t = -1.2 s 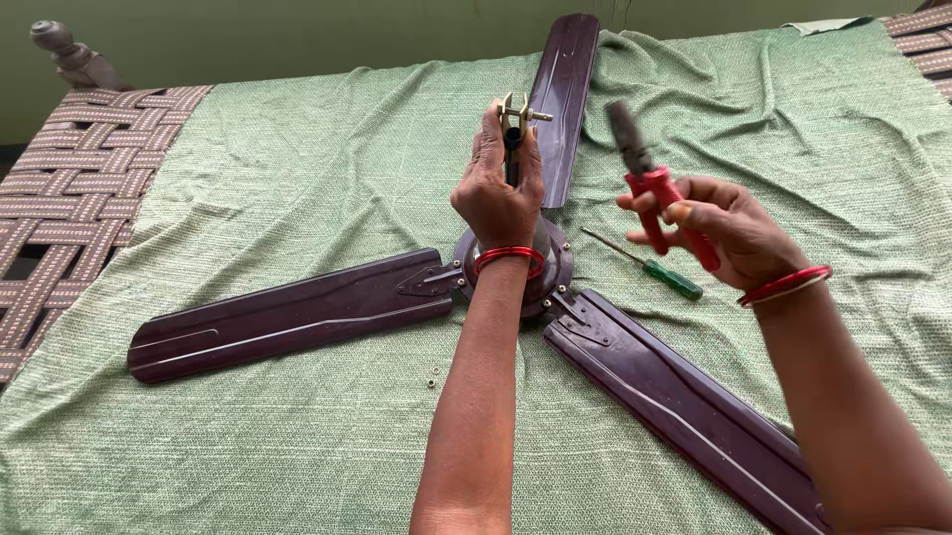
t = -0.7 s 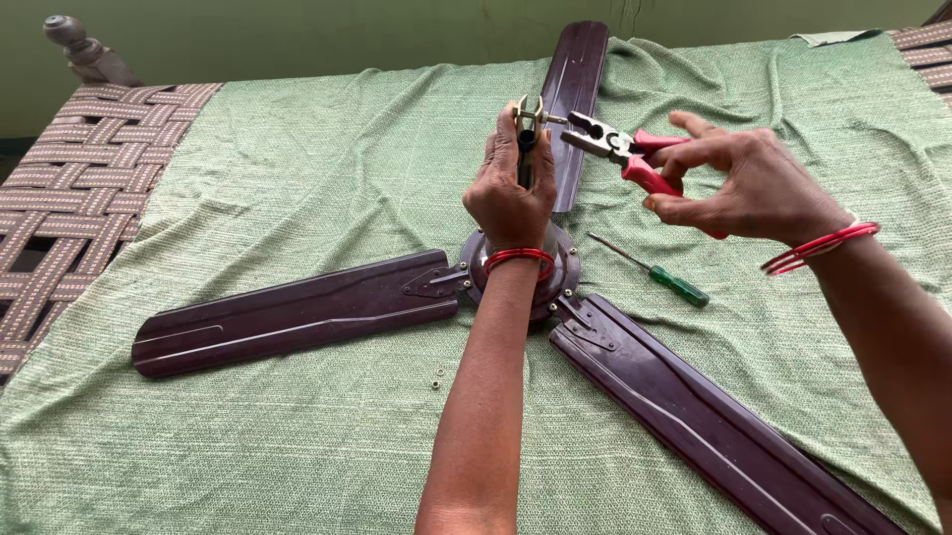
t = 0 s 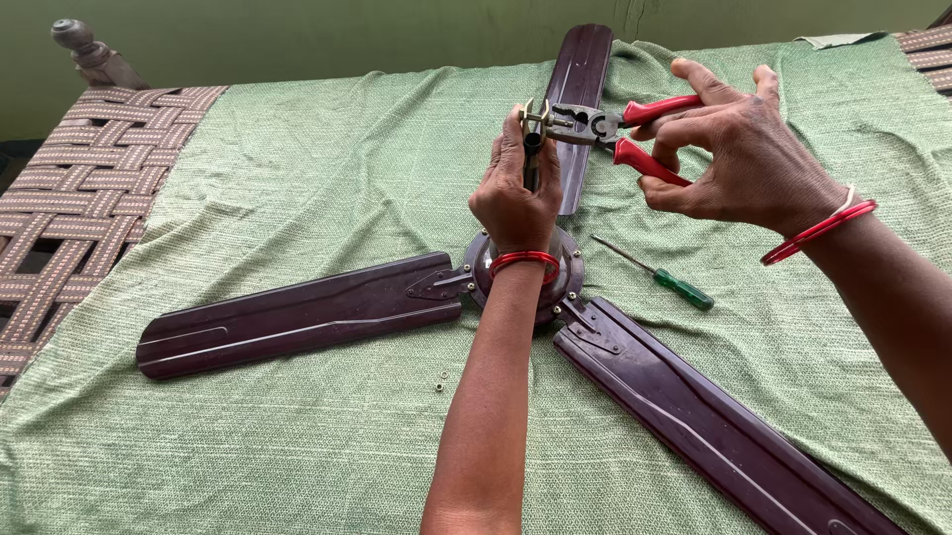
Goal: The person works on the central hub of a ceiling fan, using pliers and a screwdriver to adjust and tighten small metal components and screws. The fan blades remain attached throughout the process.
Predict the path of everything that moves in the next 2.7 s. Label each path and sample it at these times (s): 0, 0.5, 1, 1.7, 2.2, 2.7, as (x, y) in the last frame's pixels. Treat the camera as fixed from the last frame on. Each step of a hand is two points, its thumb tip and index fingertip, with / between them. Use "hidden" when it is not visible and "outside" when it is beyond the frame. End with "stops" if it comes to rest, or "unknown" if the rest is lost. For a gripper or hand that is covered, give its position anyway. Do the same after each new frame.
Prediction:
red-handled pliers: (620, 134) (621, 134) (652, 148) (625, 139) stops
right hand: (649, 194)/(671, 176) (646, 179)/(675, 172) (671, 189)/(677, 184) (639, 196)/(667, 187) (639, 184)/(680, 174) (641, 173)/(640, 125)

